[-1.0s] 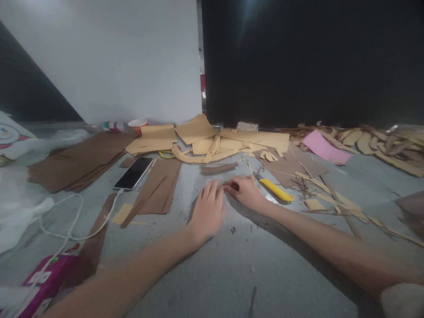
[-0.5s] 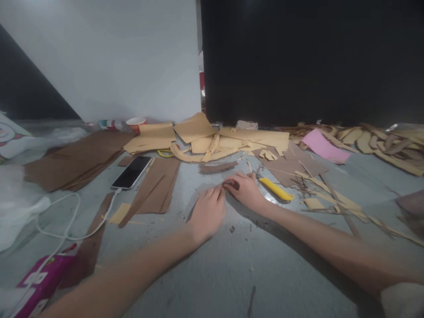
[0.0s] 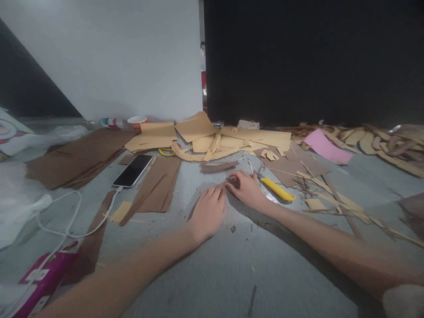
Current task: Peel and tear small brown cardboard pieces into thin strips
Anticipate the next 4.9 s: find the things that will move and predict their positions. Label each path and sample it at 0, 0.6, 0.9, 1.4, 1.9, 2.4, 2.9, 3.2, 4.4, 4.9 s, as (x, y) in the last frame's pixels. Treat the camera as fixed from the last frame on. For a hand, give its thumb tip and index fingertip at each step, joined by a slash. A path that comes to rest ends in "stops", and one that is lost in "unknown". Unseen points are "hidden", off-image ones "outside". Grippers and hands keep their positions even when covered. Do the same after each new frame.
right hand: (229, 183)/(229, 181) (229, 184)/(229, 183) (230, 183)/(229, 184) (234, 187)/(228, 189) (236, 189)/(231, 192) (237, 187)/(232, 193) (238, 188)/(230, 193) (239, 187)/(234, 193) (231, 188)/(228, 189) (230, 185)/(233, 189)

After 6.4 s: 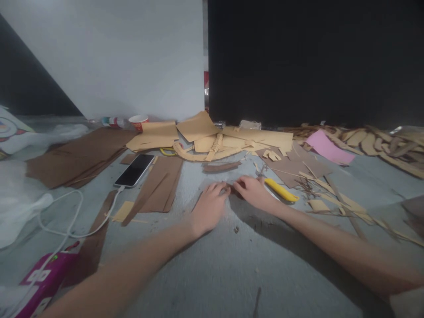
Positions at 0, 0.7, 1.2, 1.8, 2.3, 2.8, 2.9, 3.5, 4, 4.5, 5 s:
left hand: (221, 201)/(231, 191) (218, 197)/(227, 183) (220, 197)/(228, 189) (220, 199)/(227, 193) (219, 198)/(226, 192) (220, 198)/(228, 189) (220, 199)/(228, 190) (221, 199)/(231, 192) (219, 198)/(229, 187) (221, 198)/(230, 191) (223, 198)/(231, 191)
right hand: (234, 182)/(239, 191) (235, 188)/(235, 191) (233, 189)/(231, 191) (229, 183)/(232, 189) (227, 181)/(235, 187) (228, 181)/(235, 186) (228, 182)/(234, 185) (234, 187)/(243, 197) (232, 190)/(245, 199) (234, 177)/(236, 185) (231, 185)/(236, 188)

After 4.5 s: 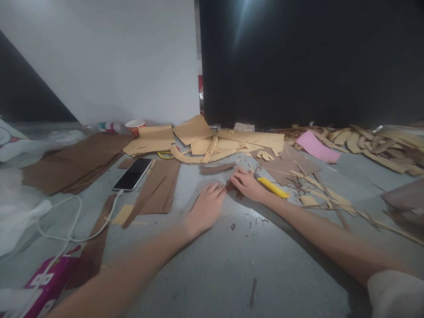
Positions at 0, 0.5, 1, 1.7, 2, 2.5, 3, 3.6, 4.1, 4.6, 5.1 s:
left hand: (219, 198)/(227, 192) (221, 199)/(228, 192) (221, 199)/(228, 195) (222, 198)/(230, 195) (222, 199)/(230, 196) (223, 199)/(231, 195) (222, 200)/(233, 194) (216, 195)/(224, 186) (225, 185)/(220, 194) (225, 186)/(222, 195) (227, 188)/(223, 198)
right hand: (231, 178)/(233, 186) (228, 186)/(233, 188) (230, 187)/(233, 190) (233, 187)/(236, 192) (234, 190)/(237, 195) (235, 192)/(238, 197) (235, 192)/(238, 197) (231, 186)/(235, 192) (225, 187)/(232, 194) (225, 189)/(234, 201) (226, 190)/(234, 200)

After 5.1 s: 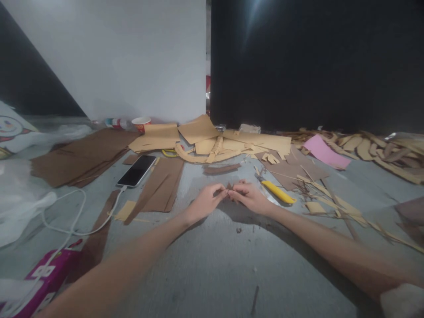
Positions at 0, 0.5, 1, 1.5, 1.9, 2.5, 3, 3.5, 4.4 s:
left hand: (230, 189)/(225, 199) (227, 187)/(221, 196) (228, 188)/(224, 196) (220, 179)/(224, 186) (222, 181)/(221, 187) (228, 188)/(225, 194) (230, 189)/(225, 197) (226, 190)/(226, 192) (211, 185)/(215, 168)
right hand: (228, 191)/(236, 202) (230, 188)/(233, 186) (228, 190)/(230, 192) (229, 189)/(227, 192) (229, 191)/(225, 193) (227, 190)/(234, 198) (231, 187)/(237, 197) (231, 186)/(232, 191) (231, 184)/(231, 189)

